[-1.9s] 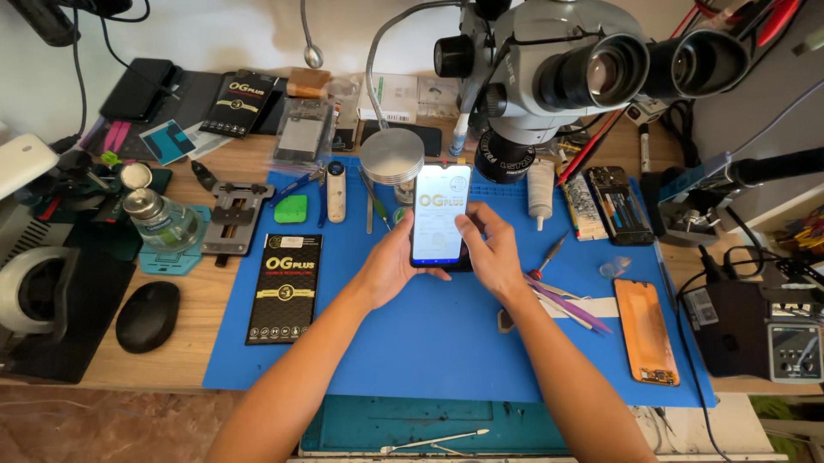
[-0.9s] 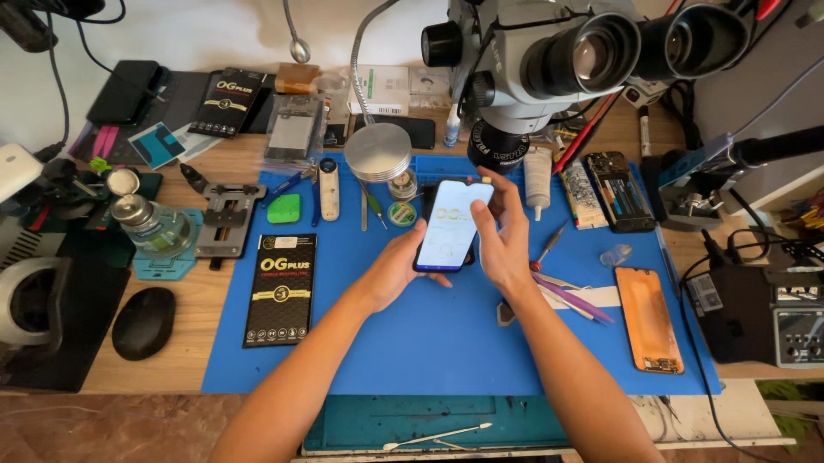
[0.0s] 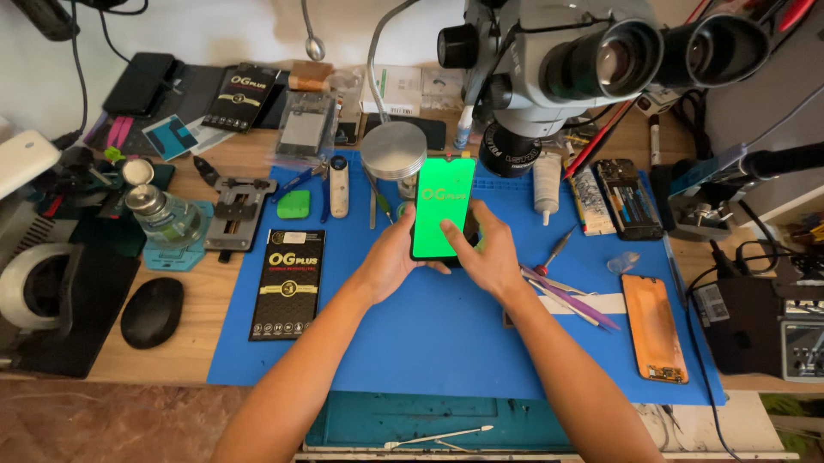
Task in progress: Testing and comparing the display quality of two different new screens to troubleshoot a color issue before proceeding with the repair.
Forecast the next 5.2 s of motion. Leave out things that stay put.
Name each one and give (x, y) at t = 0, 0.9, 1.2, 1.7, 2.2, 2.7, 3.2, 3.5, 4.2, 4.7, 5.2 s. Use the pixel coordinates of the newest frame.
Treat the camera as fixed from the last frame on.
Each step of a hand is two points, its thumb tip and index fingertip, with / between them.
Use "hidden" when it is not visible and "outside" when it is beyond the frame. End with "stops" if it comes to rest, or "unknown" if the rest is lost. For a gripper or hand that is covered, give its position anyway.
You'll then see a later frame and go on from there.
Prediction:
smartphone with new OG Plus screen: (443, 207) (438, 204) (443, 209) (445, 212) (431, 201) (434, 201) (437, 204) (429, 199) stops
left hand: (413, 207)/(452, 216) (411, 205)/(452, 215) (417, 207)/(456, 220) (419, 209)/(452, 227) (405, 198)/(446, 211) (403, 201)/(445, 210) (409, 203)/(449, 215) (399, 198)/(444, 208) stops
right hand: (444, 230)/(456, 227) (457, 229)/(480, 181) (443, 231)/(457, 209) (439, 237)/(457, 193) (444, 241)/(455, 203) (443, 238)/(450, 196) (439, 239)/(446, 196) (453, 231)/(472, 187) (444, 250)/(444, 205) (445, 256)/(448, 203) (447, 245)/(455, 200)

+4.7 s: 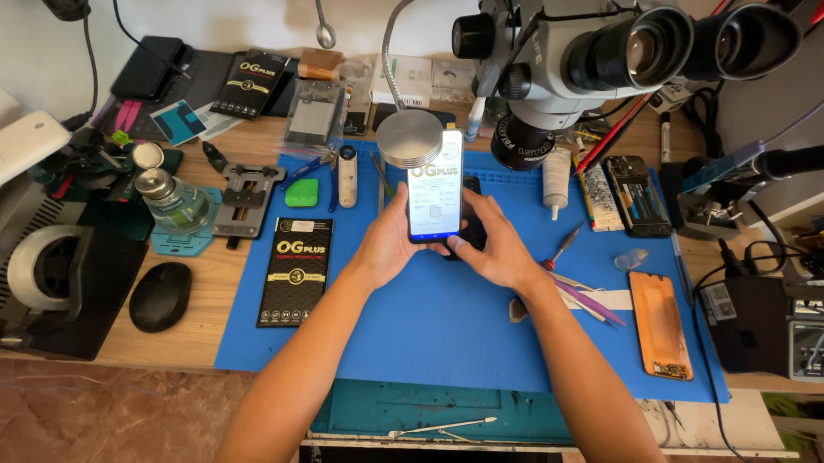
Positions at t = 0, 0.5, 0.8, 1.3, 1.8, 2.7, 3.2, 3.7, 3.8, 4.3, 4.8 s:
smartphone with new OG Plus screen: (434, 186) (437, 188) (438, 188) (436, 187) (436, 188) (440, 192) (444, 196) (448, 201) (449, 201) (449, 203) (441, 193)
left hand: (404, 184)/(449, 194) (409, 186)/(452, 197) (409, 187)/(448, 195) (407, 187)/(447, 196) (406, 188)/(447, 196) (413, 193)/(451, 200) (420, 193)/(457, 207) (425, 196)/(461, 212) (426, 196)/(463, 214) (429, 199)/(464, 217) (414, 189)/(450, 207)
right hand: (454, 249)/(458, 195) (456, 237)/(465, 192) (470, 221)/(485, 178) (464, 226)/(469, 185) (464, 227)/(467, 188) (445, 242)/(441, 226) (457, 234)/(453, 213) (471, 225)/(473, 190) (477, 220)/(483, 181) (477, 223)/(475, 191) (453, 237)/(453, 198)

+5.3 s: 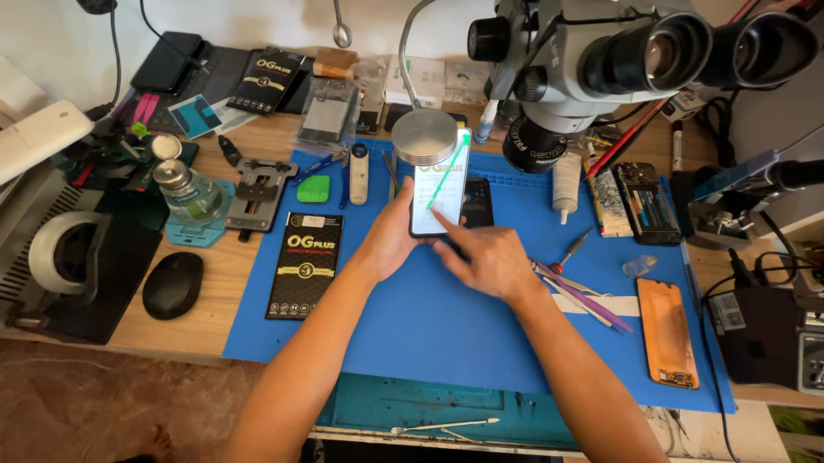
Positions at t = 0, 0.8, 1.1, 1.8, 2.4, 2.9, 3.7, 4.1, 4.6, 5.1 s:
smartphone with new OG Plus screen: (439, 183) (438, 181) (439, 180) (416, 170) (396, 163) (395, 161) (415, 171) (439, 189) (440, 194) (449, 206)
left hand: (417, 179)/(451, 193) (413, 173)/(448, 189) (415, 174)/(450, 189) (385, 177)/(430, 171) (369, 176)/(405, 158) (369, 175)/(404, 157) (382, 175)/(425, 167) (409, 183)/(448, 183) (415, 179)/(454, 206) (434, 198)/(464, 227)
right hand: (442, 254)/(436, 224) (440, 254)/(433, 218) (434, 261)/(420, 236) (427, 265)/(419, 235) (430, 251)/(434, 211) (428, 251)/(431, 213) (437, 246)/(441, 207) (456, 230)/(468, 186) (461, 228)/(471, 188) (468, 224)/(486, 179)

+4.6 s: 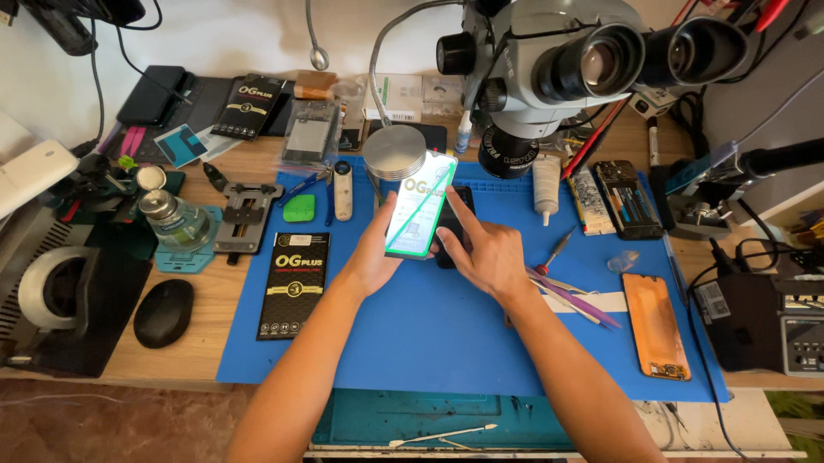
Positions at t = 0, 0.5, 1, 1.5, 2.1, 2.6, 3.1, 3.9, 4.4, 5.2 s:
smartphone with new OG Plus screen: (420, 206) (430, 216) (441, 224) (429, 215) (439, 225) (442, 228) (435, 221) (425, 210) stops
left hand: (393, 193)/(435, 216) (414, 210)/(447, 236) (423, 215)/(451, 238) (408, 207)/(444, 234) (424, 216)/(449, 245) (412, 212)/(444, 228) (394, 202)/(446, 217) (370, 190)/(420, 204) (381, 196)/(439, 216) (388, 202)/(437, 214)
right hand: (444, 238)/(450, 197) (450, 233)/(463, 188) (445, 235)/(455, 191) (451, 232)/(462, 190) (448, 234)/(457, 191) (445, 237)/(451, 195) (427, 260)/(417, 235) (409, 282)/(396, 260) (443, 247)/(441, 212) (433, 247)/(425, 219)

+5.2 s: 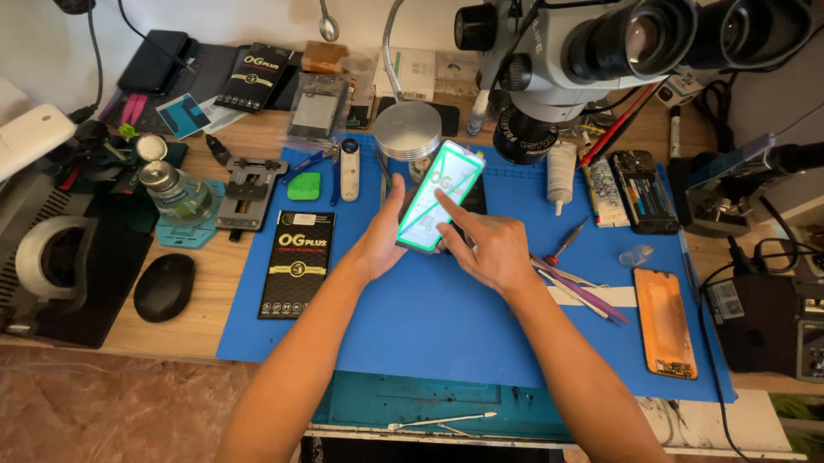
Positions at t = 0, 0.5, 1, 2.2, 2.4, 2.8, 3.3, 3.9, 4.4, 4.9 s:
smartphone with new OG Plus screen: (439, 197) (419, 182) (418, 182) (437, 199) (440, 202) (446, 209) stops
left hand: (397, 184)/(447, 198) (369, 171)/(425, 173) (371, 171)/(429, 171) (415, 194)/(445, 198) (418, 196)/(448, 202) (425, 204)/(454, 208) (424, 204)/(455, 208) (423, 206)/(451, 211) (419, 202)/(451, 205) (419, 202)/(451, 204)
right hand: (442, 233)/(434, 203) (432, 245)/(420, 224) (431, 249)/(423, 215) (441, 237)/(440, 198) (449, 227)/(457, 183) (444, 229)/(457, 182) (441, 230)/(448, 183) (438, 228)/(450, 181) (442, 224)/(462, 174) (439, 231)/(453, 186)

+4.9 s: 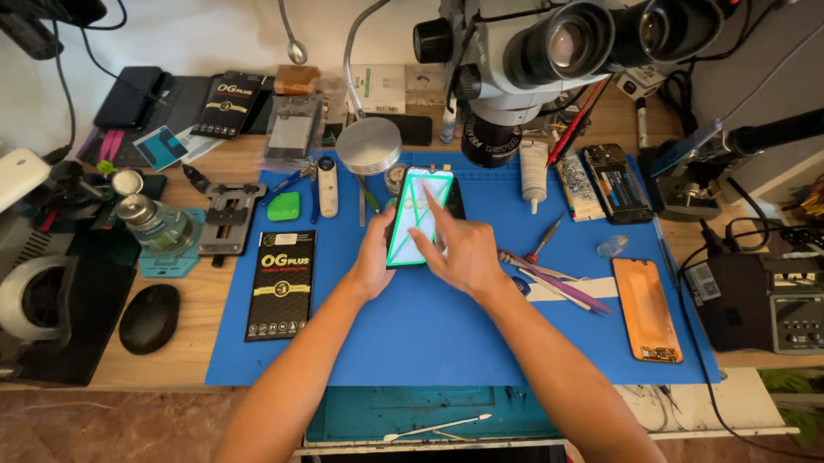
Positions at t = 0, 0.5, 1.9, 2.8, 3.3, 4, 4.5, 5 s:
right hand: (415, 240)/(423, 195) (418, 238)/(424, 198) (425, 231)/(428, 189) (427, 232)/(427, 190) (424, 232)/(426, 192) (410, 247)/(403, 209) (412, 240)/(416, 197) (409, 246)/(408, 209)

